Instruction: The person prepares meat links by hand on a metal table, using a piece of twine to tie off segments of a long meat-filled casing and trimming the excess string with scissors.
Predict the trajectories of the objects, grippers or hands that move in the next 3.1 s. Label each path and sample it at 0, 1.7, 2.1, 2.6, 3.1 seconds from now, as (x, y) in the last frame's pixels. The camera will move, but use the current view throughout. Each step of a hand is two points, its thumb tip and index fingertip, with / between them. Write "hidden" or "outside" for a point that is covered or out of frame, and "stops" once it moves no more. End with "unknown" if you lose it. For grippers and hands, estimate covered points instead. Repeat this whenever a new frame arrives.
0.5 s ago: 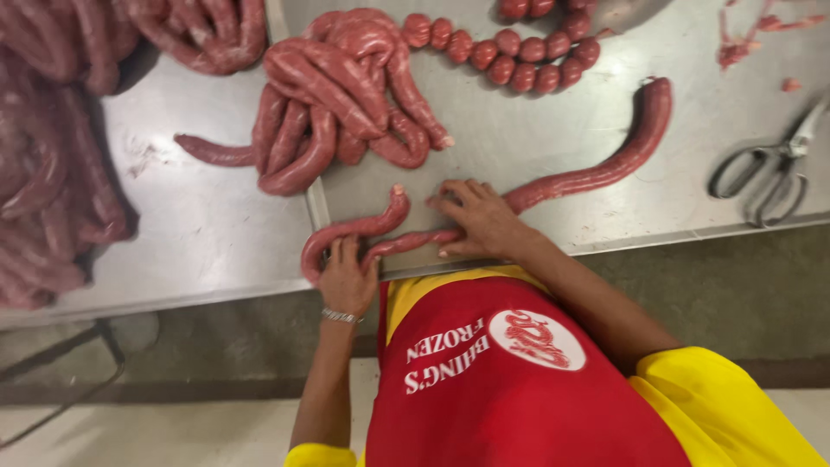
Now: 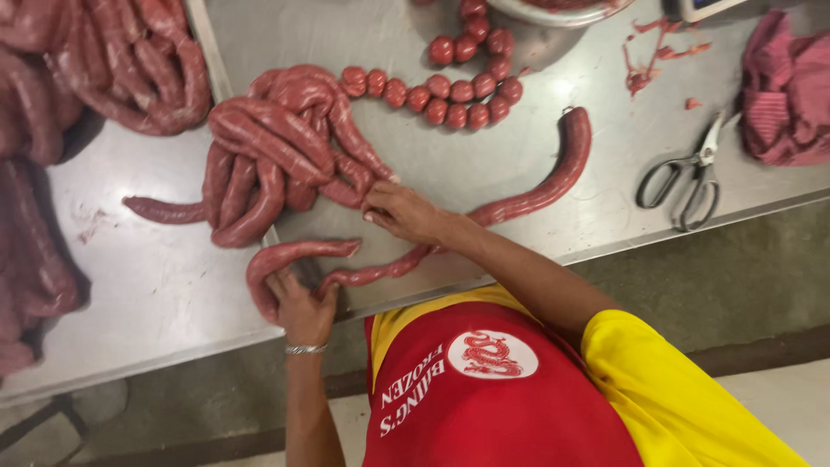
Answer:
long meat-filled sausage casing: (477, 218) (379, 212) (399, 213) (413, 224) (477, 203)
left hand: (336, 284)/(276, 258) (313, 249)/(284, 244) (291, 262)/(263, 258) (371, 257)/(353, 241) (479, 211)/(472, 193)
right hand: (366, 220)/(367, 214) (323, 79)/(309, 30) (306, 262)/(272, 240) (523, 137)/(535, 97) (722, 28)/(733, 28)

